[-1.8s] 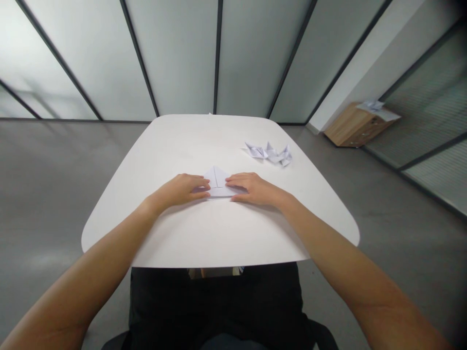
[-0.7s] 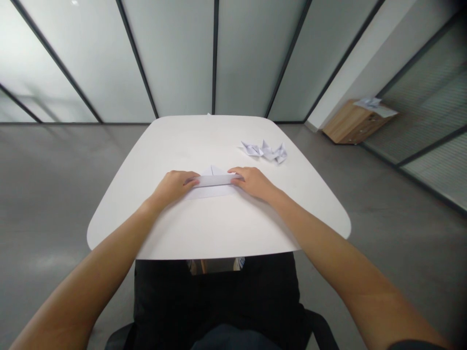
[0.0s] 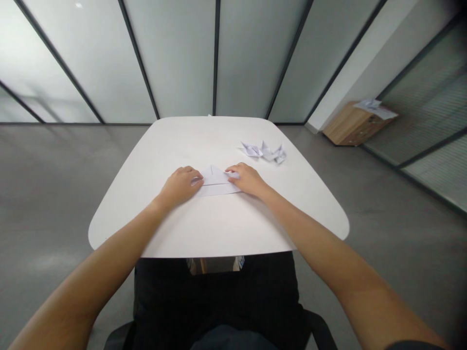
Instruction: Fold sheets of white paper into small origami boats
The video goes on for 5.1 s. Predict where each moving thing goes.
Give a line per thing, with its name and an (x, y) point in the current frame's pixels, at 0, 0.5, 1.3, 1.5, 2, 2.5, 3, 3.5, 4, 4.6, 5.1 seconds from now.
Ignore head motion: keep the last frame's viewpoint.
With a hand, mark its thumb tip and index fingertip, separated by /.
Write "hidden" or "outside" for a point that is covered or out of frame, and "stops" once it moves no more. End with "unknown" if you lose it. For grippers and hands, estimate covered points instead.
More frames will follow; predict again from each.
partly folded white paper sheet: (215, 181) (217, 180) (217, 179) (214, 177) (213, 178) (214, 180) (214, 182) (212, 179) (214, 177) (216, 165) (218, 179)
left hand: (203, 180)/(202, 180) (210, 181)/(205, 175) (206, 189)/(215, 188) (206, 191)/(214, 189) (211, 198)/(213, 185) (209, 198)/(211, 185) (189, 196)/(197, 187) (196, 186)/(192, 189) (202, 182)/(198, 171) (198, 169)/(197, 169) (197, 184)/(201, 184)
right hand: (230, 179)/(226, 172) (231, 178)/(227, 175) (233, 179)/(227, 178) (220, 194)/(217, 186) (215, 199)/(217, 187) (222, 201)/(221, 187) (235, 197)/(231, 186) (230, 178)/(229, 172) (226, 181)/(227, 174) (238, 166)/(234, 166) (240, 181)/(234, 182)

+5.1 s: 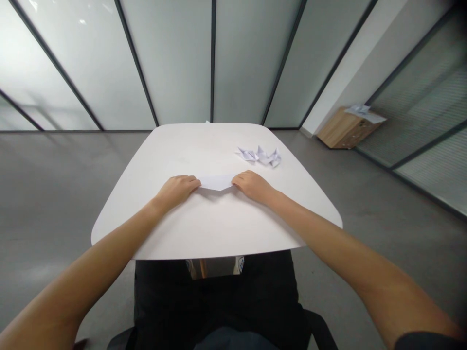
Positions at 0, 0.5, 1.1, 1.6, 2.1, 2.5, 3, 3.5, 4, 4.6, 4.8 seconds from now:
left hand: (196, 188)/(200, 188) (198, 190)/(200, 190) (196, 181)/(198, 178) (197, 182)/(201, 176) (200, 187)/(213, 185) (203, 188)/(212, 186) (209, 195)/(213, 186) (217, 200)/(213, 185) (197, 190)/(207, 186) (199, 193)/(208, 186) (204, 200)/(206, 186)
right hand: (237, 185)/(231, 185) (237, 187)/(231, 187) (235, 179)/(233, 176) (235, 180)/(232, 175) (235, 180)/(231, 171) (225, 190)/(221, 185) (214, 198)/(217, 189) (217, 196)/(217, 189) stops

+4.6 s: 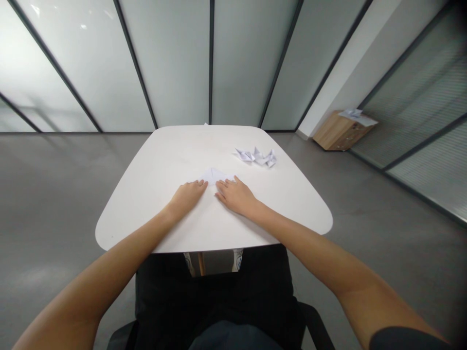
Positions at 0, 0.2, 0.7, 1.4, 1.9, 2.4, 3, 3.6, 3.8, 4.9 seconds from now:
left hand: (198, 191)/(206, 185) (203, 198)/(205, 185) (197, 198)/(199, 187) (197, 186)/(195, 188) (201, 183)/(201, 176) (201, 184)/(200, 181) (198, 183)/(198, 173) (209, 188)/(211, 179) (208, 188)/(211, 180) (211, 183)/(213, 171)
right hand: (217, 194)/(216, 185) (218, 195)/(217, 185) (229, 196)/(226, 186) (232, 186)/(232, 186) (231, 178)/(229, 175) (228, 181)/(228, 177) (233, 179)/(233, 175) (231, 173)/(230, 171) (231, 172)/(230, 170) (212, 179)/(213, 170)

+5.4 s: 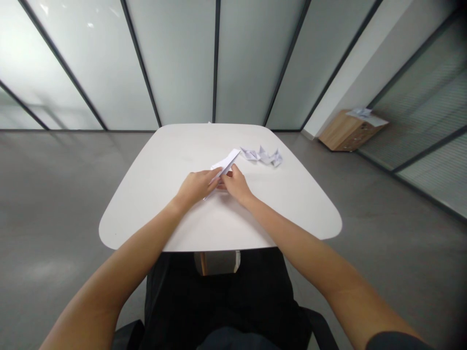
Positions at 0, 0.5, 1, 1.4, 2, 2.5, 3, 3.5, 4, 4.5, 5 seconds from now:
partly folded white paper sheet: (223, 166) (228, 165) (219, 175) (217, 172) (218, 176) (222, 177) (224, 177) (218, 188) (218, 184) (219, 177) (215, 172)
left hand: (217, 180)/(221, 170) (219, 181)/(223, 165) (209, 172)/(215, 162) (210, 168)/(214, 159) (210, 171)/(216, 161) (208, 179)/(217, 166) (214, 171)/(220, 164) (213, 168)/(211, 173) (211, 165)/(210, 172) (215, 172)/(210, 166) (211, 173)/(209, 162)
right hand: (218, 175)/(220, 167) (222, 176)/(222, 158) (226, 173)/(221, 168) (219, 178)/(218, 168) (227, 171)/(224, 158) (232, 177)/(222, 164) (232, 174)/(224, 165) (222, 183)/(216, 176) (225, 181)/(217, 172) (228, 180)/(222, 164) (222, 182)/(218, 177)

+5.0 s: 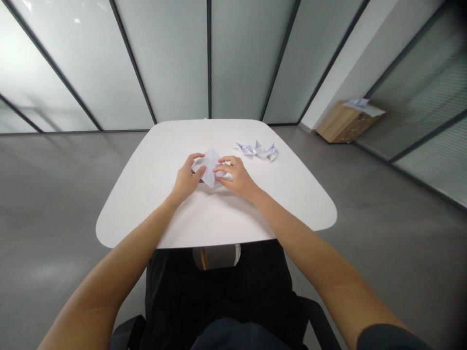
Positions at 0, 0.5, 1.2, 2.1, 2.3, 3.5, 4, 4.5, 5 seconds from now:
left hand: (206, 169)/(204, 158) (214, 180)/(208, 165) (212, 180)/(205, 161) (211, 175)/(208, 162) (211, 176)/(207, 160) (212, 173)/(211, 157) (210, 173)/(215, 158) (211, 173)/(219, 159) (215, 176)/(214, 157)

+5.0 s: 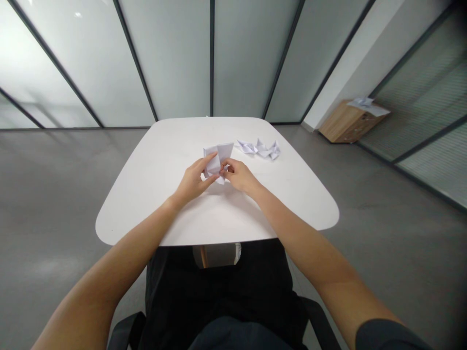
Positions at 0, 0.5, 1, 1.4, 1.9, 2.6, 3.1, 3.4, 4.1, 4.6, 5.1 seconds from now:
left hand: (216, 174)/(216, 154) (213, 177)/(216, 154) (212, 177)/(217, 154) (212, 173)/(209, 149) (211, 165)/(215, 153) (214, 170)/(203, 146) (210, 168)/(201, 152) (212, 170)/(202, 155) (207, 161)/(204, 161) (209, 170)/(211, 164) (211, 167)/(211, 171)
right hand: (221, 173)/(220, 173) (222, 173)/(220, 171) (222, 171)/(220, 171) (227, 164)/(225, 158) (218, 171)/(218, 170) (225, 156)/(228, 164) (224, 159)/(228, 169) (225, 158)/(232, 171) (220, 171)/(217, 164) (220, 164)/(218, 163) (214, 173)/(215, 162)

